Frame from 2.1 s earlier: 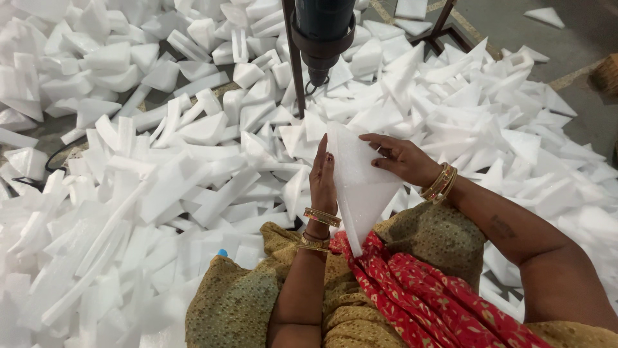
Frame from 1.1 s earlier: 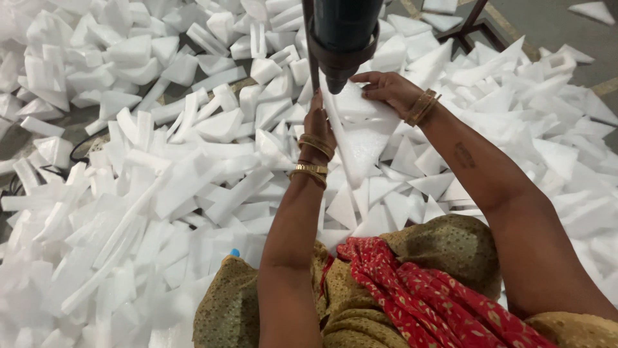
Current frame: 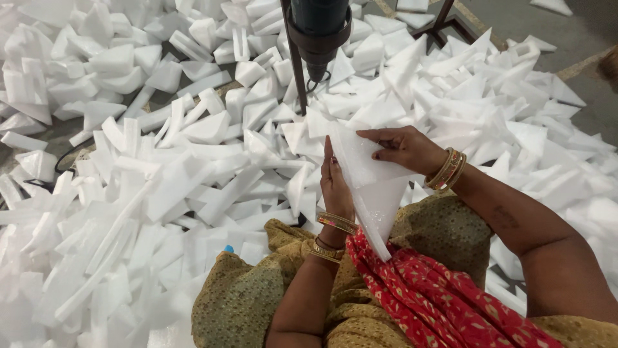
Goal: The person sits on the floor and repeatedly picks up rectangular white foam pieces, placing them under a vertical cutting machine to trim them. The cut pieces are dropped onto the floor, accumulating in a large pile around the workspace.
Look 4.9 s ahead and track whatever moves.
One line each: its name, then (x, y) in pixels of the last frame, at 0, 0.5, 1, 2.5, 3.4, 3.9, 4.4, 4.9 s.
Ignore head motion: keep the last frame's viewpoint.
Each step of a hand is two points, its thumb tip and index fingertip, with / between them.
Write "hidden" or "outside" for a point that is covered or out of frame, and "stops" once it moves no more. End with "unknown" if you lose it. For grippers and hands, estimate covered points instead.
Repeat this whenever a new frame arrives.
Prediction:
white folded foam corner piece: (372, 184) (369, 159) (378, 169) (363, 179) (299, 112) (335, 165) (345, 190) (334, 178)
left hand: (335, 162)/(330, 137) (361, 178)/(340, 139) (358, 177)/(351, 148) (352, 174)/(338, 146) (290, 91)/(284, 68) (324, 152)/(318, 124) (334, 176)/(325, 139) (325, 173)/(311, 133)
right hand: (376, 156)/(361, 133) (382, 136)/(374, 113) (397, 123)/(383, 109) (356, 142)/(343, 131) (311, 65)/(303, 63) (334, 122)/(318, 111) (342, 140)/(324, 127) (347, 173)/(336, 141)

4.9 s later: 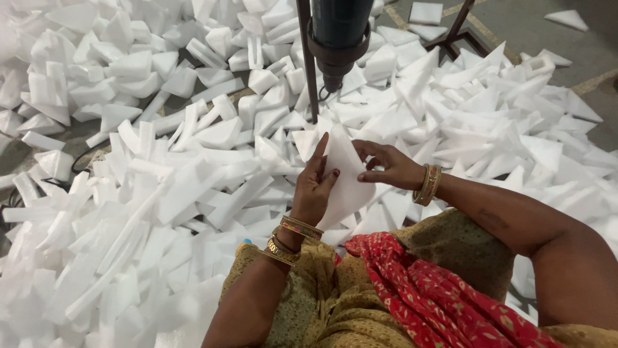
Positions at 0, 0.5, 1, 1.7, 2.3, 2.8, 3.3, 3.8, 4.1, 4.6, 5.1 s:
white folded foam corner piece: (345, 178) (333, 172) (355, 175) (341, 144) (331, 137) (350, 182) (349, 178) (402, 68) hidden hidden hidden
left hand: (337, 173)/(324, 133) (318, 166)/(303, 142) (348, 175)/(331, 141) (331, 136)/(322, 115) (324, 129)/(317, 106) (342, 169)/(337, 141) (335, 159)/(338, 138) (274, 160)/(277, 165) (257, 176)/(259, 173) (240, 200)/(232, 193) (243, 200)/(236, 191)
right hand: (358, 173)/(347, 142) (357, 196)/(355, 165) (360, 142)/(348, 124) (351, 107)/(337, 105) (341, 104)/(328, 94) (357, 146)/(346, 125) (359, 153)/(353, 121) (402, 64)/(412, 51) (392, 53)/(406, 21) (421, 209)/(434, 186) (387, 215)/(401, 191)

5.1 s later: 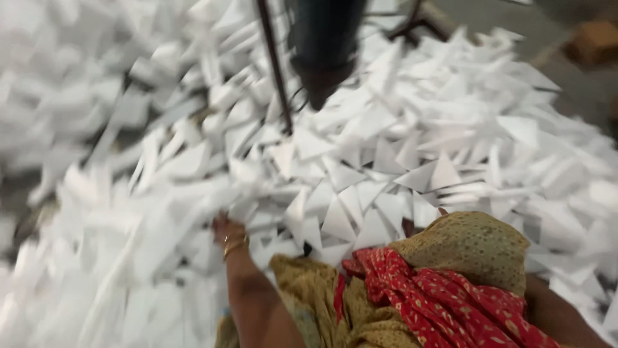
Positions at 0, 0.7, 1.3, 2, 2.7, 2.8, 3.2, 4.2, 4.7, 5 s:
white rectangular foam strip: hidden (346, 217) (355, 221) (364, 195) (428, 133) (426, 144) (405, 178) (370, 186) (392, 220) (393, 219)
white foam triangle: hidden hidden hidden hidden hidden hidden hidden (431, 148) (415, 178) (404, 178)
left hand: (233, 217)/(224, 207) (332, 198)/(322, 189) (353, 199)/(344, 200) (364, 185)/(354, 196) (454, 111)/(440, 102) (449, 117)/(432, 111) (418, 149)/(410, 146) (373, 212)/(362, 185) (385, 203)/(369, 164) (377, 192)/(363, 163)
right hand: (399, 222)/(411, 195) (409, 241)/(413, 221) (452, 245)/(459, 227) outside (527, 149)/(530, 139) (509, 149)/(510, 130) (475, 149)/(474, 144) (440, 167)/(431, 129) (441, 180)/(423, 156) (426, 184)/(416, 163)

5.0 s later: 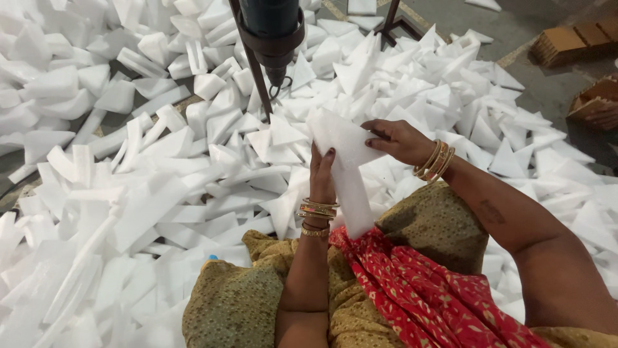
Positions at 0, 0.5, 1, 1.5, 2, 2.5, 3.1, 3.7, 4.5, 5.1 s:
white rectangular foam strip: (347, 179) (336, 172) (341, 184) (340, 190) (328, 187) (303, 143) (315, 157) (338, 180) (349, 159) (323, 178)
white foam triangle: (353, 141) (372, 134) (361, 150) (358, 157) (339, 153) (310, 113) (326, 126) (344, 146) (366, 131) (349, 181)
left hand: (331, 154)/(320, 132) (310, 150)/(296, 129) (319, 150)/(315, 128) (329, 155)/(320, 132) (311, 151)/(301, 128) (272, 114)/(280, 102) (289, 122)/(285, 105) (315, 144)/(305, 120) (356, 153)/(340, 124) (305, 151)/(303, 148)
right hand: (370, 144)/(364, 129) (386, 135)/(378, 128) (366, 149)/(352, 120) (361, 152)/(346, 127) (341, 148)/(324, 125) (310, 108)/(295, 91) (324, 119)/(308, 99) (345, 142)/(330, 117) (371, 137)/(365, 103) (359, 154)/(352, 146)

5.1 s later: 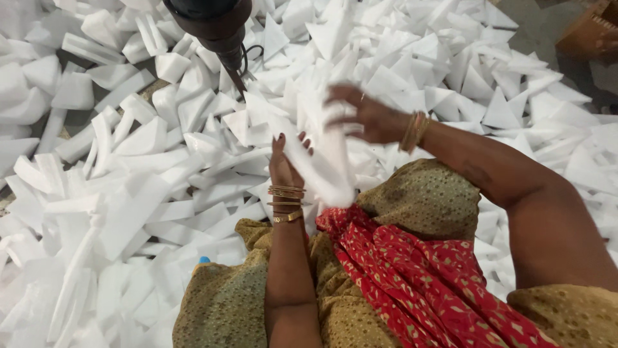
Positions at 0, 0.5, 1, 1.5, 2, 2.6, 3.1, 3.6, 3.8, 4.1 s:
white rectangular foam strip: (304, 162) (285, 173) (301, 168) (301, 172) (299, 171) (262, 102) (295, 166) (316, 186) stops
white foam triangle: (333, 162) (311, 187) (330, 175) (329, 181) (329, 179) (293, 104) (325, 169) (346, 192) (343, 192) (345, 197)
white foam triangle: hidden (324, 127) (317, 132) (311, 141) (310, 140) (271, 63) (300, 128) (322, 150) (324, 152) (330, 153)
left hand: (280, 137)/(279, 131) (274, 144)/(266, 131) (286, 139)/(271, 117) (282, 140)/(266, 119) (276, 140)/(268, 119) (223, 55)/(236, 50) (259, 128)/(251, 104) (283, 151)/(271, 123) (289, 148)/(278, 122) (304, 148)/(288, 119)
right hand: (340, 135)/(330, 128) (329, 137)/(340, 127) (330, 129)/(309, 101) (323, 138)/(301, 109) (317, 141)/(297, 109) (266, 58)/(250, 37) (305, 125)/(279, 91) (326, 151)/(298, 114) (332, 154)/(300, 109) (334, 152)/(302, 101)

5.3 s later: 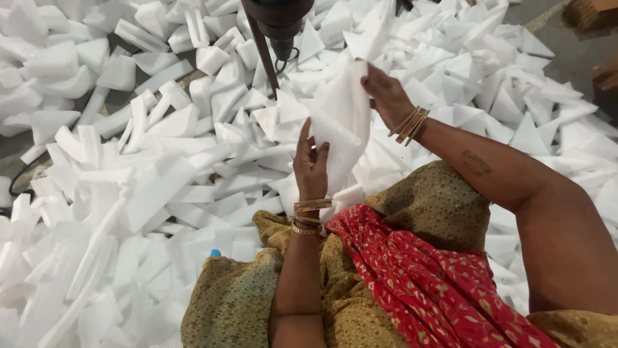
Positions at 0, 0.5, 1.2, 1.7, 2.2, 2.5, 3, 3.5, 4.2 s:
white rectangular foam strip: (352, 130) (355, 147) (330, 130) (279, 94) (321, 149) (330, 171) (319, 166) (303, 161) (315, 165)
white foam triangle: (346, 102) (342, 160) (317, 143) (271, 104) (315, 155) (324, 177) (314, 173) (303, 164) (315, 170)
white foam triangle: (333, 150) (353, 135) (331, 115) hidden hidden hidden hidden hidden hidden
left hand: (328, 145)/(307, 119) (335, 148)/(318, 122) (308, 129)/(294, 102) (258, 81)/(245, 52) (309, 142)/(299, 109) (317, 163)/(309, 123) (308, 162)/(292, 116) (260, 146)/(259, 131) (286, 158)/(277, 131)
right hand: (364, 77)/(357, 62) (339, 104)/(325, 98) (313, 85)/(301, 84) (274, 53)/(264, 46) (318, 104)/(301, 90) (326, 123)/(308, 103) (338, 108)/(316, 87) (325, 175)/(315, 138) (333, 128)/(329, 102)

